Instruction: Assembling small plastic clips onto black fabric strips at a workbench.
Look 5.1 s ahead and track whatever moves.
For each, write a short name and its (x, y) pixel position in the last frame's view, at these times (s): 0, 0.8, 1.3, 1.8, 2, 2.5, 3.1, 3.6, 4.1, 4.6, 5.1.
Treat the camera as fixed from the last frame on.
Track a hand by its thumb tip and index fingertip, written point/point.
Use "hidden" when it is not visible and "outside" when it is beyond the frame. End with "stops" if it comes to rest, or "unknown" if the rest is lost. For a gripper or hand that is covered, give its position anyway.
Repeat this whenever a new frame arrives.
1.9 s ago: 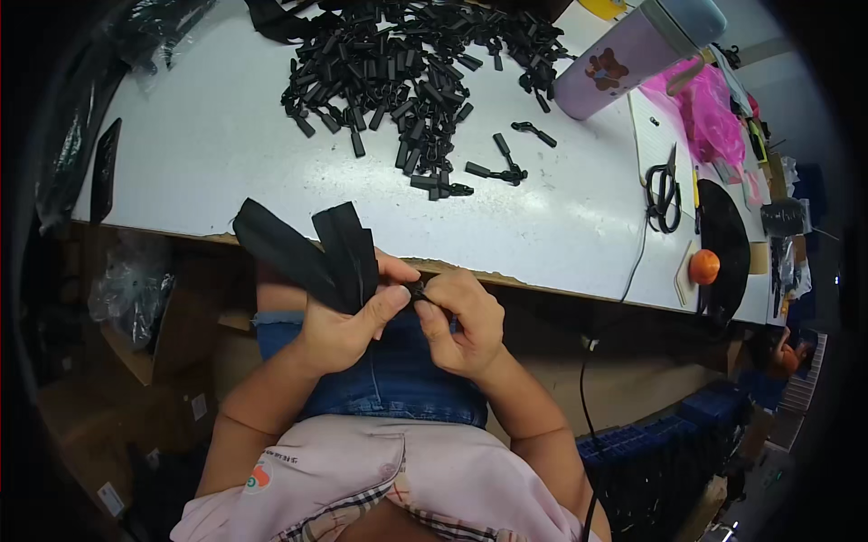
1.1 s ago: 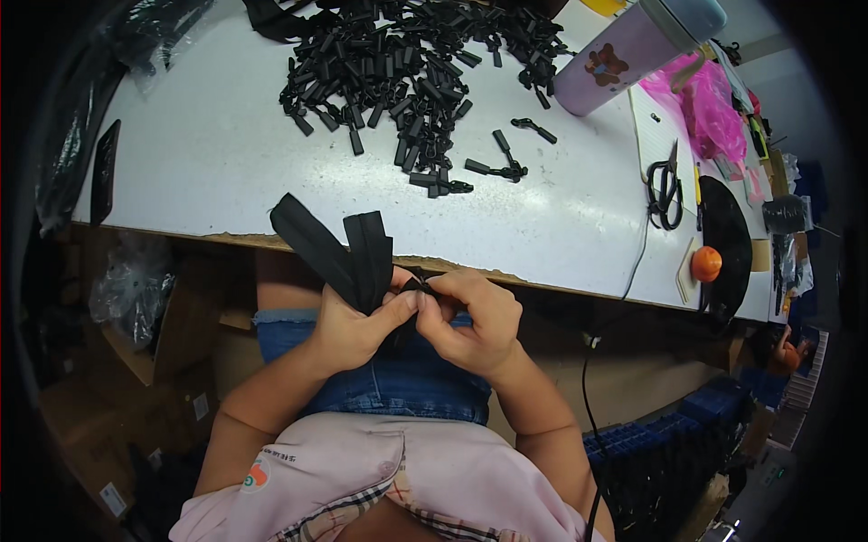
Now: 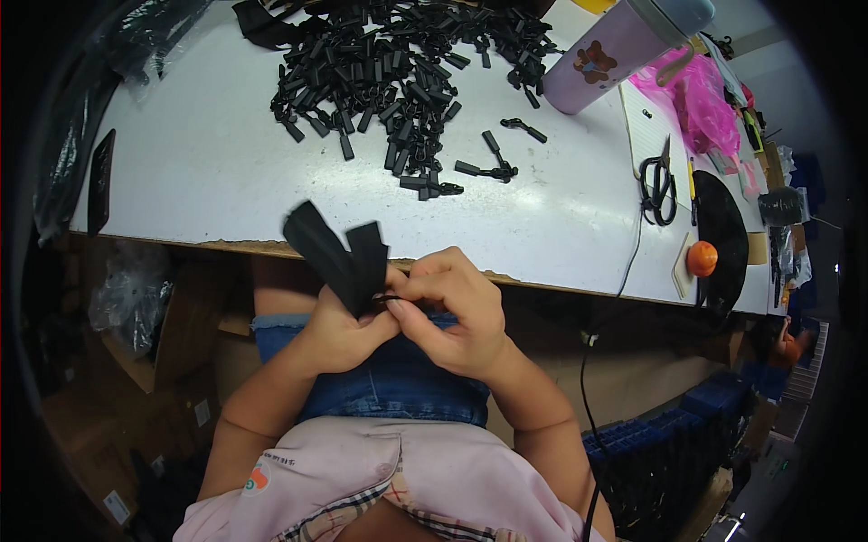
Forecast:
handful of black fabric strips: (347, 266) (355, 262) (351, 268) (329, 273) (329, 277) (325, 265) (321, 268) (337, 266) (326, 280) (365, 273) (340, 270)
black plastic clip: (479, 171) (474, 169) (408, 249) (405, 249) (415, 255) hidden hidden hidden hidden hidden hidden
black plastic clip: (495, 149) (495, 149) (495, 149) (495, 149) (495, 149) (495, 149) (495, 149) (495, 149) (495, 149) (498, 150) (412, 254)
left hand: (409, 305)/(407, 288) (403, 282)/(415, 276) (411, 289)/(416, 288) (400, 283)/(400, 265) (401, 285)/(400, 262) (402, 298)/(411, 273) (398, 299)/(403, 286) (396, 290)/(399, 293) (408, 294)/(404, 270) (399, 277)/(413, 275) (416, 288)/(413, 275)
right hand: (400, 302)/(405, 283) (503, 184)/(506, 163) (430, 283)/(430, 274) (419, 285)/(419, 273) (415, 289)/(422, 275) (417, 297)/(419, 292) (408, 305)/(412, 291) (401, 297)/(409, 251) (418, 291)/(416, 287) (514, 179)/(519, 161) (437, 284)/(440, 272)

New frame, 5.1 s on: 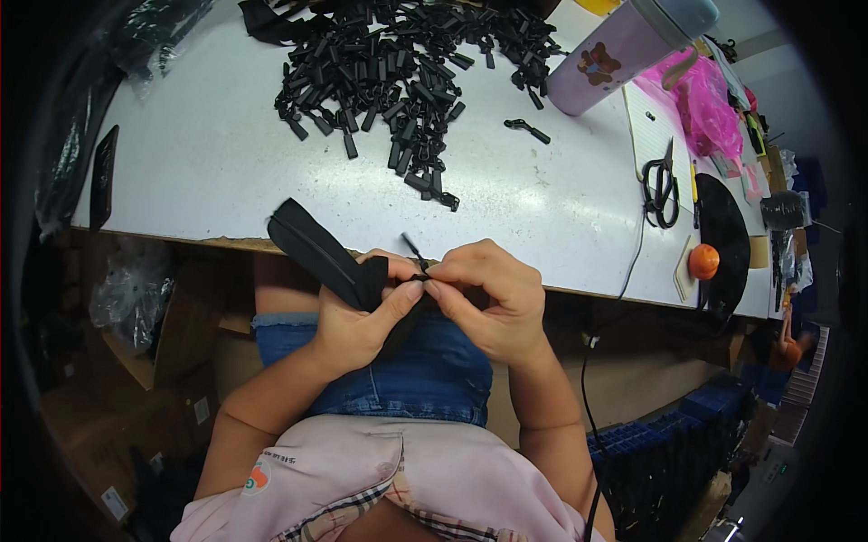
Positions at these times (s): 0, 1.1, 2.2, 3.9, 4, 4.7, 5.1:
handful of black fabric strips: (342, 268) (331, 265) (340, 280) (331, 267) (329, 281) (353, 255) (364, 252)
black plastic clip: (415, 253) (406, 253) (440, 269) hidden hidden hidden hidden
black plastic clip: (430, 190) (430, 190) (430, 190) (430, 190) (430, 190) (419, 243) (422, 249)
left hand: (417, 288)/(415, 274) (406, 292)/(415, 274) (412, 311)/(413, 297) (403, 294)/(406, 279) (406, 298)/(409, 285) (409, 285)/(408, 276) (413, 290)/(413, 279)
right hand: (439, 284)/(442, 272) (418, 293)/(420, 288) (423, 307)/(429, 293) (419, 295)/(414, 291) (420, 295)/(413, 293) (449, 270)/(449, 252) (439, 293)/(425, 276)

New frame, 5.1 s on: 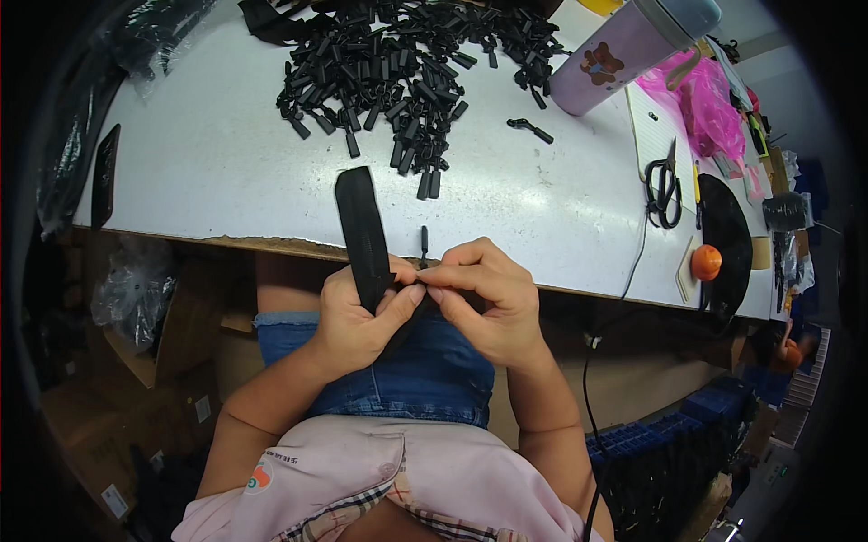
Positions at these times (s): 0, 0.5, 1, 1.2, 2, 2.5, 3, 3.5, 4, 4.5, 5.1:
handful of black fabric strips: (366, 251) (346, 249) (347, 246) (344, 248) (331, 241) (371, 249) (347, 259) (351, 251) (362, 252) (348, 251) (349, 250)
black plastic clip: hidden hidden hidden hidden hidden hidden hidden (485, 154) (418, 249) (412, 251) (415, 261)
left hand: (416, 290)/(415, 278) (407, 283)/(407, 261) (407, 289)/(417, 271) (405, 291)/(412, 272) (389, 274)/(389, 276) (405, 303)/(403, 282) (378, 279)/(384, 267) (394, 276)/(402, 266) (417, 282)/(416, 272) (405, 277)/(405, 260) (408, 293)/(418, 276)
right hand: (441, 292)/(428, 275) (420, 290)/(426, 278) (422, 288)/(427, 284) (420, 291)/(424, 288) (399, 322)/(402, 301) (413, 299)/(415, 290) (412, 241)/(406, 228) (485, 187)/(482, 171) (442, 280)/(439, 267) (430, 283)/(427, 264) (424, 297)/(427, 296)

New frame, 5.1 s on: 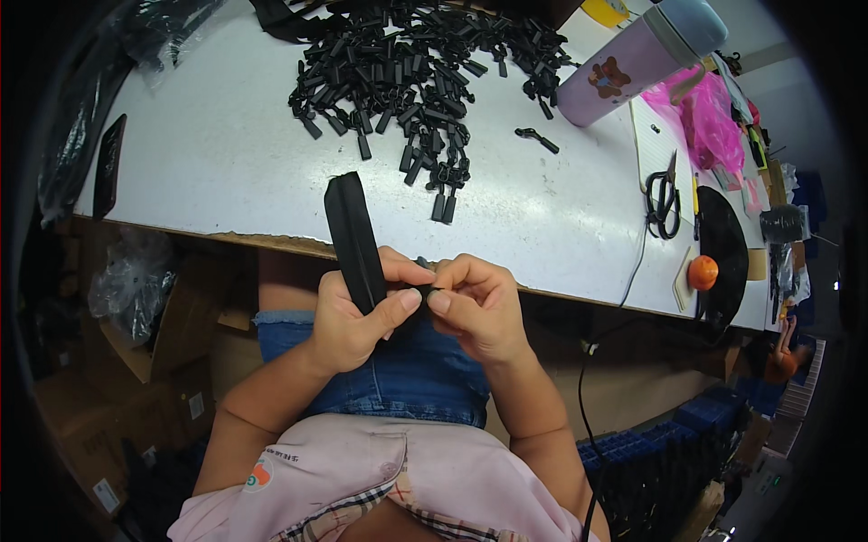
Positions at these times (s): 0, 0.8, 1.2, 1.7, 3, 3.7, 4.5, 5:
handful of black fabric strips: (358, 251) (352, 258) (401, 312) hidden (418, 295) (422, 296) (414, 297) (423, 287)
black plastic clip: hidden hidden hidden hidden (426, 243) (423, 249) (426, 269) hidden
left hand: (416, 295)/(427, 279) (407, 294)/(412, 289) (420, 322)/(415, 314) (408, 304)/(414, 289) (419, 287)/(421, 276) (418, 285)/(417, 272) (408, 284)/(414, 261) (412, 289)/(424, 270)
right hand: (431, 300)/(434, 298) (420, 308)/(428, 292) (437, 301)/(441, 272) (419, 303)/(418, 299) (441, 282)/(442, 269) (437, 278)/(441, 267) (427, 289)/(430, 278) (425, 293)/(427, 288)

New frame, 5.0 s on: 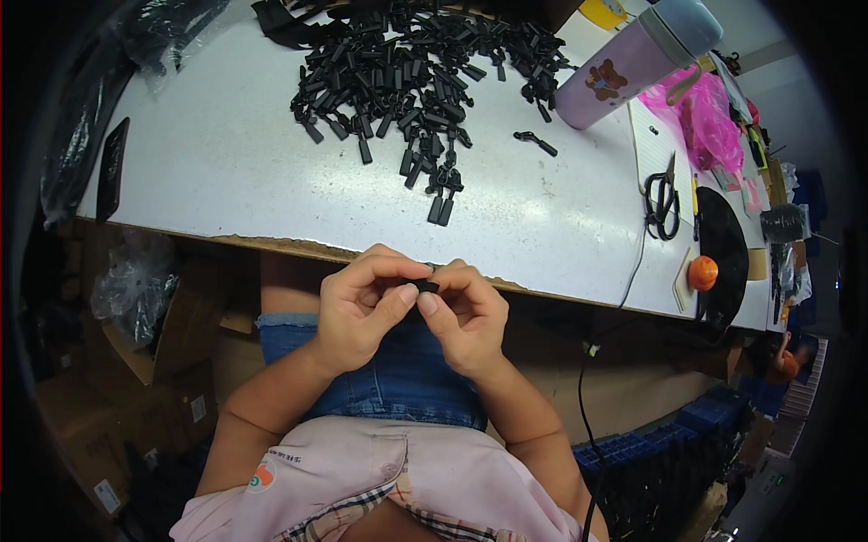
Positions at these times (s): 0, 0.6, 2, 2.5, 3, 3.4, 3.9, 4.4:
handful of black fabric strips: (423, 289) (418, 290) (414, 306) hidden hidden hidden hidden hidden
clear plastic bag of black strips: (167, 30) (167, 30) (167, 30) (167, 30) (175, 6) (181, 39) (198, 72) (272, 21)
left hand: (412, 291)/(424, 272) (406, 298)/(417, 278) (411, 315)/(413, 302) (349, 209)/(343, 188) (182, 70)/(184, 69) (230, 173)/(233, 164) (109, 59)/(113, 69) unknown
right hand: (425, 295)/(427, 290) (421, 304)/(424, 294) (427, 313)/(434, 301) (403, 311)/(409, 291) unknown

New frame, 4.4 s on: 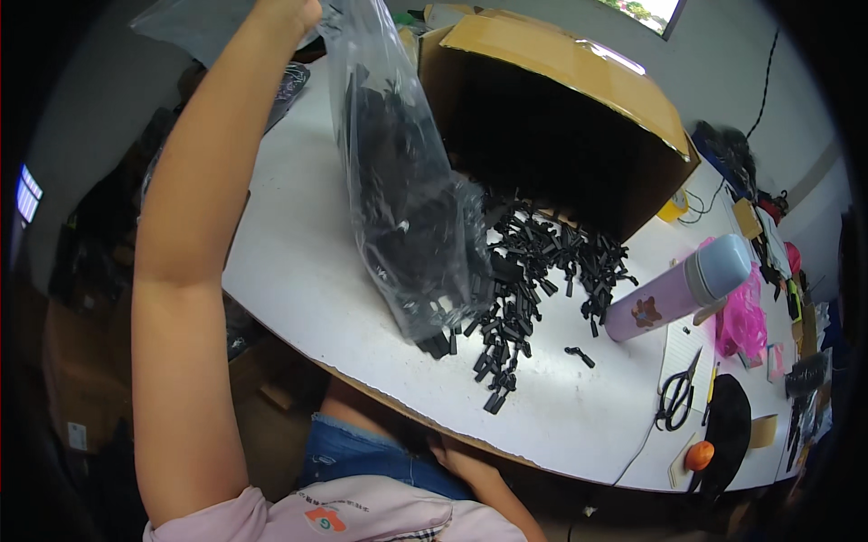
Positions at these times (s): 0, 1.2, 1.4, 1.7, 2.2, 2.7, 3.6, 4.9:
clear plastic bag of black strips: (404, 196) (279, 225) (287, 227) (282, 228) stops
large bundle of black fabric strips: hidden (394, 244) (394, 244) (394, 244) (380, 244) (399, 242) (438, 287) (451, 304)
left hand: outside (250, 223)/(238, 209) (248, 223)/(244, 214) (303, 250)/(285, 212) (290, 266)/(267, 226) (410, 322)/(434, 312) (467, 284)/(479, 285) (467, 279)/(478, 290)
right hand: (430, 440)/(436, 413) (433, 448)/(438, 419) (427, 449)/(432, 420) (403, 470)/(397, 443) (404, 296)/(397, 227) (431, 242)/(427, 221) (510, 394)/(525, 344) (537, 400)/(570, 371)

